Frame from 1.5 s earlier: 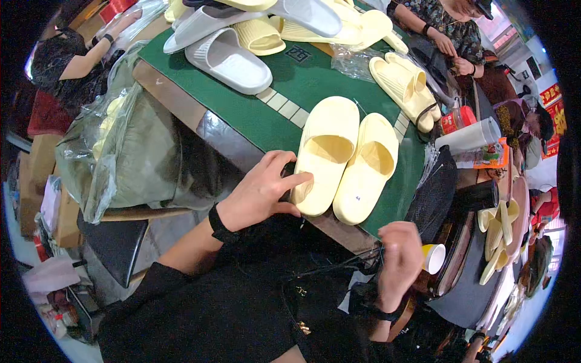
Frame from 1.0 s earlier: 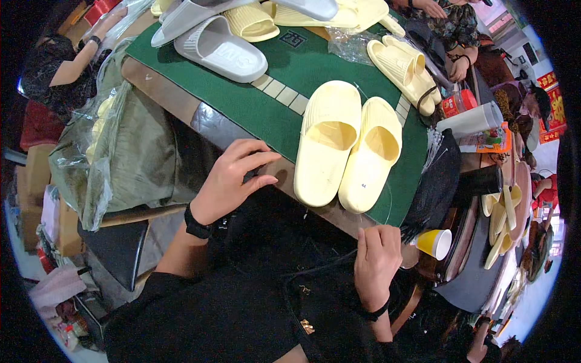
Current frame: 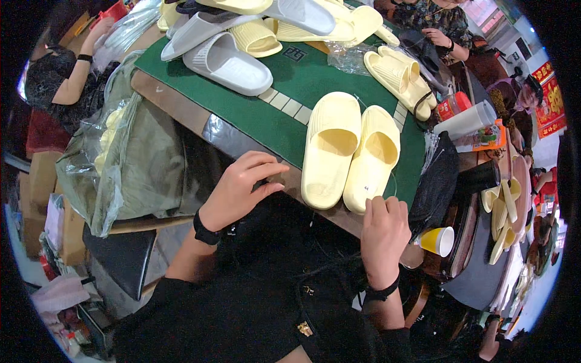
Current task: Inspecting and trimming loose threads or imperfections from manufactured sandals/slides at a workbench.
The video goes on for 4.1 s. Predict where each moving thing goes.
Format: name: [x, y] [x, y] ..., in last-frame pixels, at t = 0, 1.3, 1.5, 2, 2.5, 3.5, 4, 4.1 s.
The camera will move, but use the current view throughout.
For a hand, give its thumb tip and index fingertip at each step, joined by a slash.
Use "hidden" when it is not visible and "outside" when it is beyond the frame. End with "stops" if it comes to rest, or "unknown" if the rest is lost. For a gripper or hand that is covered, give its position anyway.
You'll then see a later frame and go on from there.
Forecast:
pale yellow slide sandal: [372, 158] [376, 150] stops
left hand: [278, 188]/[285, 168] [331, 101]/[322, 96] [327, 96]/[319, 95] [361, 93]/[357, 89] [353, 107]/[354, 105] [353, 111]/[349, 111] stops
right hand: [371, 205]/[375, 212] [363, 160]/[365, 163] [358, 161]/[362, 162] stops

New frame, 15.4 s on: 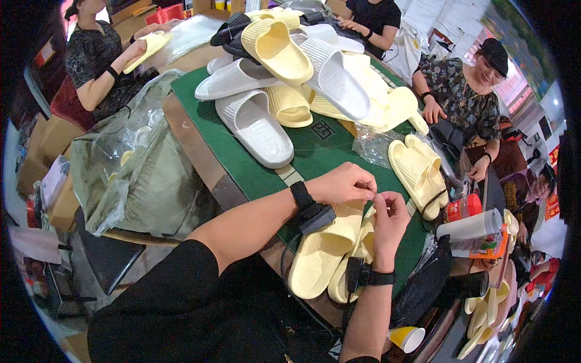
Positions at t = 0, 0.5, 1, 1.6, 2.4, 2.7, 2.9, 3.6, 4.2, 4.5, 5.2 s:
pale yellow slide sandal: [360, 254] [360, 254] [360, 254] [360, 254] [360, 254] [368, 249] [370, 245] [320, 29] stops
yellow paper cup: [407, 338] [407, 338] [407, 338] [407, 338] [407, 338] [407, 338] [407, 338] [407, 338] [407, 338] [412, 335] [413, 348]
thin clear plastic tie: [375, 197] [374, 196] [375, 197] [383, 182] hidden hidden hidden hidden hidden hidden hidden
left hand: [371, 198]/[370, 196] [371, 198]/[370, 196] [370, 199]/[368, 196] [383, 179]/[381, 181] [364, 232]/[381, 209] [364, 228]/[383, 218] [365, 221]/[381, 211] [354, 293]/[378, 276] [303, 193]/[309, 206] [297, 197]/[303, 208] [294, 202]/[302, 210]
right hand: [378, 196]/[379, 199] [378, 196]/[378, 199] [379, 194]/[379, 198] [384, 193]/[397, 179] [378, 352]/[352, 346] [388, 332]/[365, 333] [380, 322]/[358, 325] [343, 312]/[328, 319] [374, 350]/[393, 350] [391, 335]/[404, 334] [395, 337]/[427, 340]

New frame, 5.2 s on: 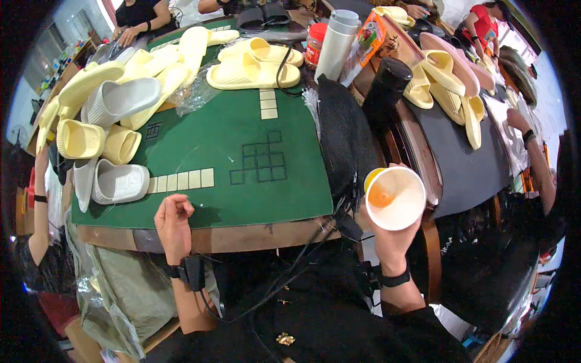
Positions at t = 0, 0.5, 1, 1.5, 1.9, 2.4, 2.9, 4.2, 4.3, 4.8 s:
yellow paper cup: [393, 197] [428, 330] hidden hidden hidden hidden [479, 151] [391, 179] stops
left hand: [169, 200]/[183, 197] [173, 199]/[190, 198] [176, 198]/[192, 198] [178, 198]/[194, 198] [178, 199]/[195, 199] [177, 198]/[194, 198] [180, 199]/[195, 198] [244, 241]/[252, 235] [258, 254]/[265, 245] [292, 263]/[305, 259]
right hand: [369, 202]/[407, 172] [403, 234]/[489, 161] unknown

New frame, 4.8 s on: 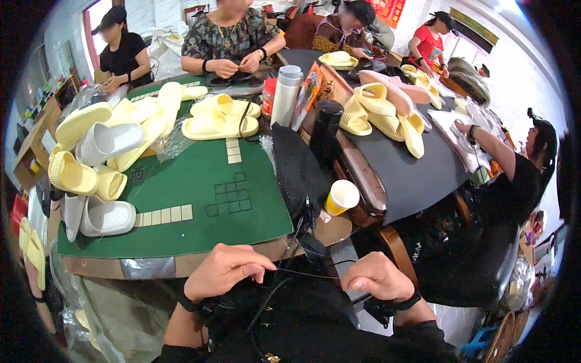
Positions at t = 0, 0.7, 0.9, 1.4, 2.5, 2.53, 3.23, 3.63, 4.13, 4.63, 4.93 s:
pink slide sandal: [386, 89] [386, 89] [386, 89] [386, 89] [427, 64] [429, 59] outside [231, 37] [169, 242] [176, 225] [185, 211]
pink slide sandal: [414, 93] [414, 93] [414, 93] [414, 93] [405, 90] [406, 86] [384, 48] [205, 152] [170, 195] [193, 185] [211, 187]
left hand: [262, 268]/[272, 264] [289, 281]/[291, 275] [276, 272]/[280, 268] [194, 242]/[201, 244] [180, 239]/[185, 240] [180, 238]/[185, 239] [189, 238]/[192, 235] [182, 236]/[187, 232] [136, 242]/[121, 232] [162, 228]/[148, 209] [169, 209]/[160, 190]
right hand: [346, 286]/[347, 285] [318, 287]/[316, 289] [358, 269]/[356, 275] [484, 114]/[484, 106] [449, 79]/[454, 80] [452, 77]/[457, 78] [492, 5]/[488, 9] [307, 32]/[317, 24] [204, 261]/[201, 243] [218, 179]/[225, 174] [236, 179]/[241, 178]

